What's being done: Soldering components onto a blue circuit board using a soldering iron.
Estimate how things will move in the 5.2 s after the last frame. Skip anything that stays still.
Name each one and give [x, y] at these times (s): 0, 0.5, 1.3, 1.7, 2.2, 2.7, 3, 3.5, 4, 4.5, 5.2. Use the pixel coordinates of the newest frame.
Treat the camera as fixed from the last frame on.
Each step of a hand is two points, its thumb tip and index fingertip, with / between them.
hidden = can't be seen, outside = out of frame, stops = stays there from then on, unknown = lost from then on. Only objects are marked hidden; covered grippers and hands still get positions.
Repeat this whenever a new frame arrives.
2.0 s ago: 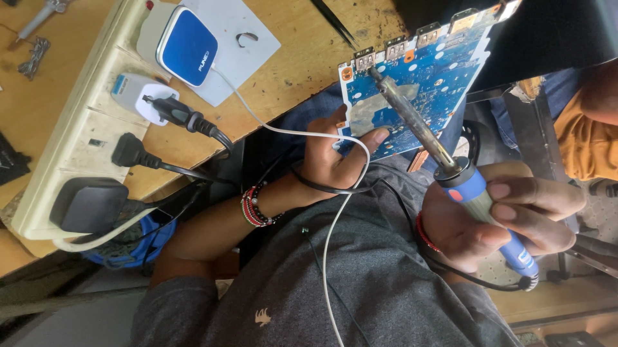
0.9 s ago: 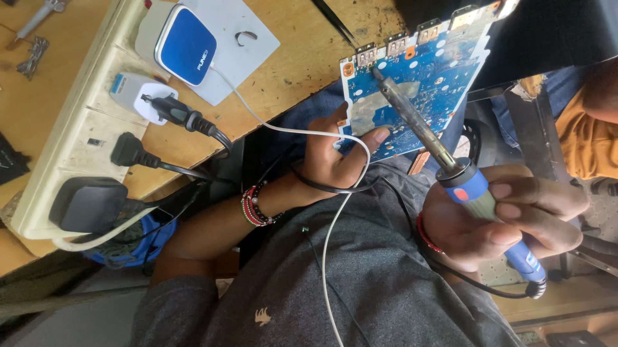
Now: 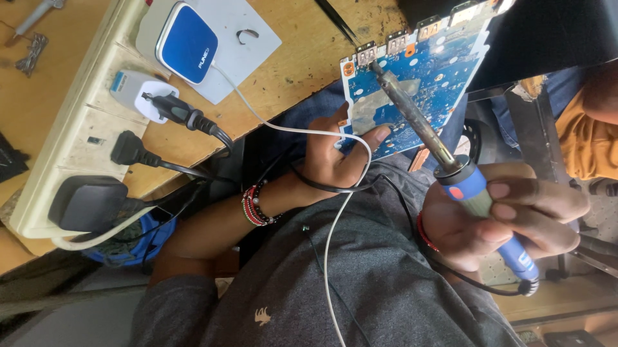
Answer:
left hand: [382, 135]/[372, 110] [382, 129]/[377, 106] [383, 131]/[378, 101] [383, 131]/[378, 103] [382, 131]/[372, 106] [383, 131]/[385, 107] [383, 134]/[385, 109] [385, 134]/[380, 108] [385, 136]/[377, 102] [384, 132]/[385, 110] [384, 131]/[383, 107]
right hand: [496, 223]/[511, 212] [505, 220]/[514, 204] [509, 231]/[519, 210] [501, 233]/[514, 208] [500, 228]/[516, 206] [507, 237]/[513, 221] [495, 239]/[507, 217] [495, 227]/[509, 205] stops

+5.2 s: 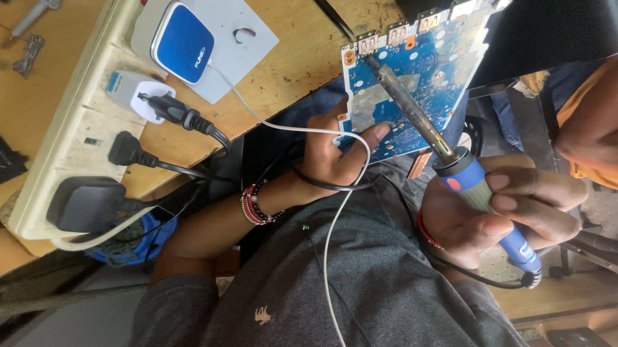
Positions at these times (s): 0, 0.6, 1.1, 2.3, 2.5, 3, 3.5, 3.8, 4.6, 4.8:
blue-handled soldering iron: [451, 161] [438, 165] [436, 164] [443, 167] [443, 168] [448, 169] stops
right hand: [496, 224]/[509, 203] [472, 229]/[495, 209] [466, 220]/[491, 202] [486, 229]/[501, 205] [487, 230]/[503, 207] [500, 233]/[509, 209] [503, 230]/[514, 209] [502, 232]/[515, 209] stops

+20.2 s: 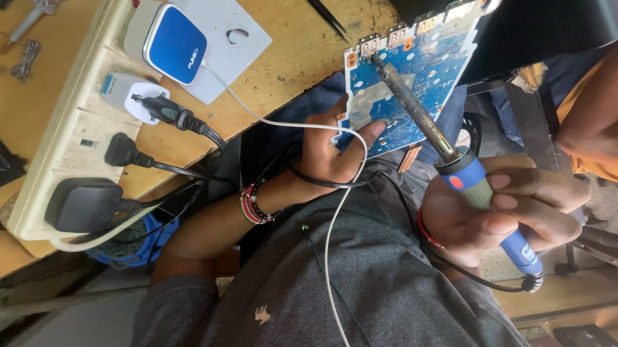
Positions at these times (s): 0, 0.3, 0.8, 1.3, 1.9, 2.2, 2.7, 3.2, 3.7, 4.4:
right hand: [503, 224]/[515, 200] [500, 226]/[511, 200] [495, 222]/[507, 201] [498, 219]/[511, 201] [498, 222]/[505, 200] [496, 223]/[502, 202] [495, 222]/[508, 201] [495, 221]/[500, 198] stops

